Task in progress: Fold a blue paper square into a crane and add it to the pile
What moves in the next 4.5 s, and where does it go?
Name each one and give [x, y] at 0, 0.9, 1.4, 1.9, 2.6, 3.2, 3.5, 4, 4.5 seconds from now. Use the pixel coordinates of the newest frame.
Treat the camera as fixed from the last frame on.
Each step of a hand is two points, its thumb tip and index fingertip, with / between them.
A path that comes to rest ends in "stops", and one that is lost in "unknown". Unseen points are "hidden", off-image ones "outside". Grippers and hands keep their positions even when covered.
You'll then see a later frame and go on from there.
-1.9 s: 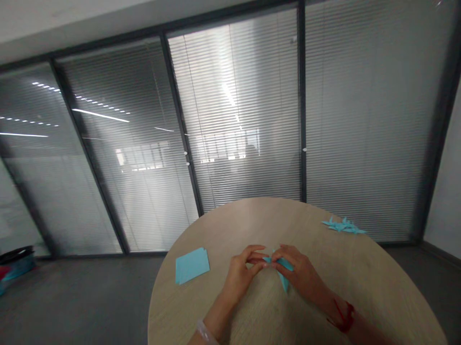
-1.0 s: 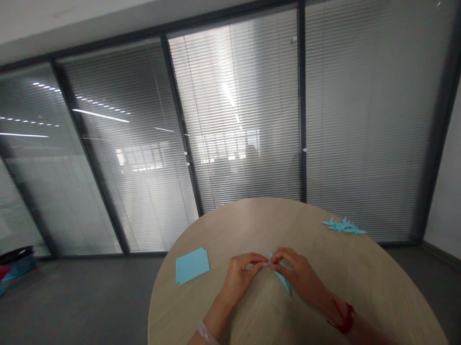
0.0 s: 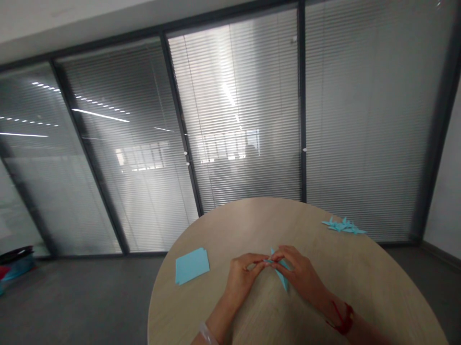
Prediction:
partly folded blue paper crane: [280, 272] [280, 273] [279, 274] [276, 278] [275, 282] [287, 262] [282, 263] [266, 255] [267, 255]
left hand: [268, 262]/[270, 260] [267, 260]/[270, 263] [271, 262]/[270, 264] [267, 258]/[269, 265] [264, 257]/[270, 265] [270, 275]/[289, 263] [279, 280]/[290, 276] [263, 254]/[263, 252] [258, 250]/[259, 250]
right hand: [273, 262]/[272, 263] [273, 263]/[272, 263] [271, 263]/[272, 263] [270, 269]/[272, 266] [270, 272]/[273, 264] [289, 256]/[284, 257] [281, 257]/[280, 261] [274, 259]/[272, 257] [277, 255]/[276, 258]

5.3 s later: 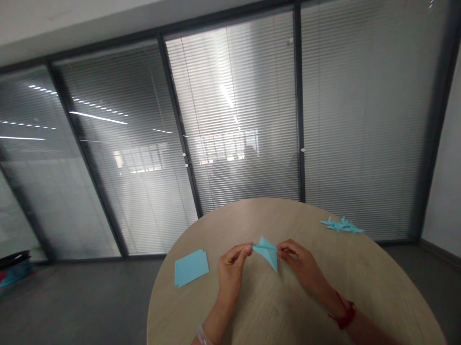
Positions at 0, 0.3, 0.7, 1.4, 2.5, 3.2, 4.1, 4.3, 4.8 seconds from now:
left hand: [250, 246]/[252, 245] [248, 246]/[252, 242] [253, 250]/[256, 246] [252, 248]/[256, 245] [255, 249]/[252, 239] [259, 251]/[262, 243] [260, 255]/[260, 243] [259, 253]/[260, 246] [255, 250]/[255, 245]
right hand: [278, 250]/[277, 255] [279, 248]/[279, 253] [280, 249]/[279, 252] [280, 248]/[279, 252] [278, 253]/[276, 256] [283, 248]/[276, 241] [283, 246]/[279, 242] [283, 246]/[279, 242] [286, 244]/[282, 240]

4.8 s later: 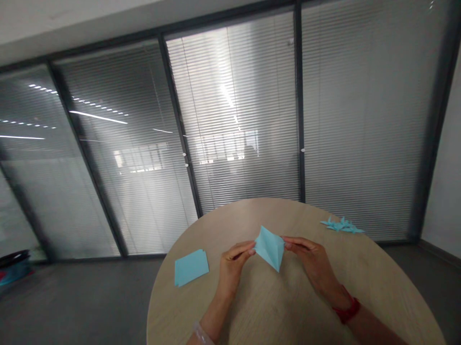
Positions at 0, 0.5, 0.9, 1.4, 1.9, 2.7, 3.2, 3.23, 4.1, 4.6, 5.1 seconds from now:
partly folded blue paper crane: [270, 247] [269, 247] [265, 249] [266, 254] [267, 255] [266, 255] [262, 251] [262, 251] [261, 250] [259, 248] [262, 250]
left hand: [255, 250]/[255, 245] [252, 249]/[253, 246] [255, 253]/[253, 246] [257, 253]/[255, 253] [259, 255]/[261, 251] [256, 252]/[259, 249] [251, 248]/[255, 246] [250, 248]/[254, 245] [247, 249]/[252, 245] [244, 248]/[249, 244] [248, 251]/[254, 247]
right hand: [285, 244]/[282, 240] [288, 244]/[284, 242] [283, 247]/[280, 245] [279, 254]/[278, 253] [276, 253]/[278, 250] [276, 258]/[273, 252] [279, 252]/[279, 251] [279, 252]/[279, 251] [280, 250]/[283, 250] [281, 248]/[280, 240] [278, 252]/[277, 250]

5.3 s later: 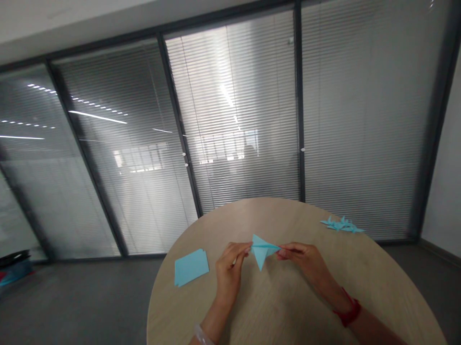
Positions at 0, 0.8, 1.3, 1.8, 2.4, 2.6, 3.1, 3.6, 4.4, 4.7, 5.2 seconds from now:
partly folded blue paper crane: [262, 249] [267, 256] [269, 256] [271, 252] [268, 256] [268, 258] [268, 259] [266, 261] [261, 252] [261, 250] [264, 244]
left hand: [248, 250]/[253, 246] [256, 253]/[261, 250] [258, 255]/[257, 243] [253, 250]/[252, 244] [259, 255]/[261, 252] [259, 256]/[263, 256] [259, 255]/[264, 258] [260, 254]/[259, 246] [246, 244]/[248, 247] [245, 243]/[247, 246] [262, 259]/[252, 235]
right hand: [279, 251]/[277, 251] [275, 254]/[274, 254] [277, 253]/[276, 257] [279, 250]/[278, 253] [277, 253]/[275, 256] [276, 255]/[274, 258] [276, 255]/[274, 259] [276, 253]/[273, 238] [277, 250]/[279, 254] [278, 250]/[279, 253] [281, 246]/[281, 247]

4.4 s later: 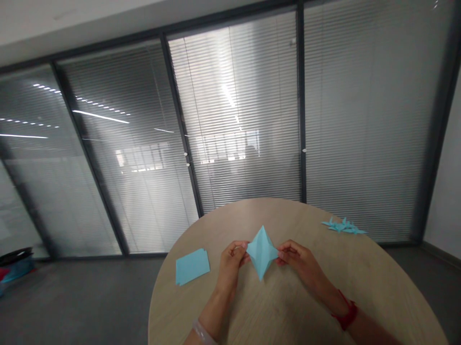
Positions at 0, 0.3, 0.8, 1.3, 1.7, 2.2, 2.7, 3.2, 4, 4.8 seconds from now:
partly folded blue paper crane: [262, 252] [262, 250] [265, 244] [267, 249] [268, 253] [267, 258] [265, 257] [267, 259] [264, 266] [269, 255]
left hand: [247, 244]/[249, 247] [246, 243]/[248, 246] [263, 259]/[254, 235] [262, 259]/[261, 241] [261, 256]/[263, 245] [262, 256]/[266, 250] [259, 254]/[262, 247] [256, 251]/[262, 248] [257, 254]/[265, 250] [259, 253]/[259, 241]
right hand: [279, 251]/[280, 254] [279, 250]/[281, 253] [283, 247]/[282, 248] [278, 252]/[278, 243] [275, 256]/[272, 248] [274, 258]/[271, 256] [275, 257]/[272, 258] [280, 248]/[274, 249] [273, 263]/[266, 255] [279, 250]/[276, 247]

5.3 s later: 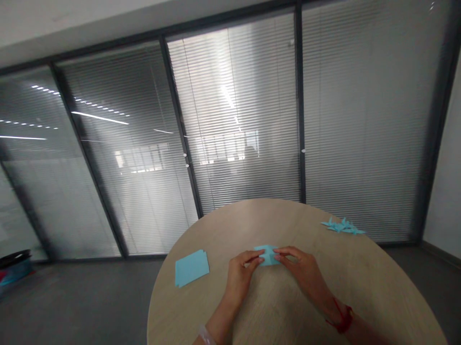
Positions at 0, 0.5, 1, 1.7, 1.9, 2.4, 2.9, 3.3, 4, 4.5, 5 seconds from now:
partly folded blue paper crane: [268, 255] [268, 257] [268, 262] [268, 264] [268, 265] [269, 267] [270, 265] [270, 266] [269, 259] stops
left hand: [264, 258]/[266, 253] [262, 257]/[265, 254] [266, 259]/[267, 256] [266, 259]/[268, 259] [267, 260]/[269, 261] [264, 258]/[269, 258] [266, 258]/[269, 265] [269, 258]/[271, 267] [268, 260]/[267, 254] [267, 262]/[267, 254] [268, 262]/[264, 247]
right hand: [276, 255]/[274, 253] [275, 256]/[273, 256] [274, 257]/[272, 261] [273, 262]/[270, 263] [273, 262]/[270, 266] [272, 258]/[272, 264] [273, 259]/[275, 261] [272, 261]/[274, 261] [276, 262]/[267, 254] [273, 262]/[269, 259] [276, 256]/[275, 259]

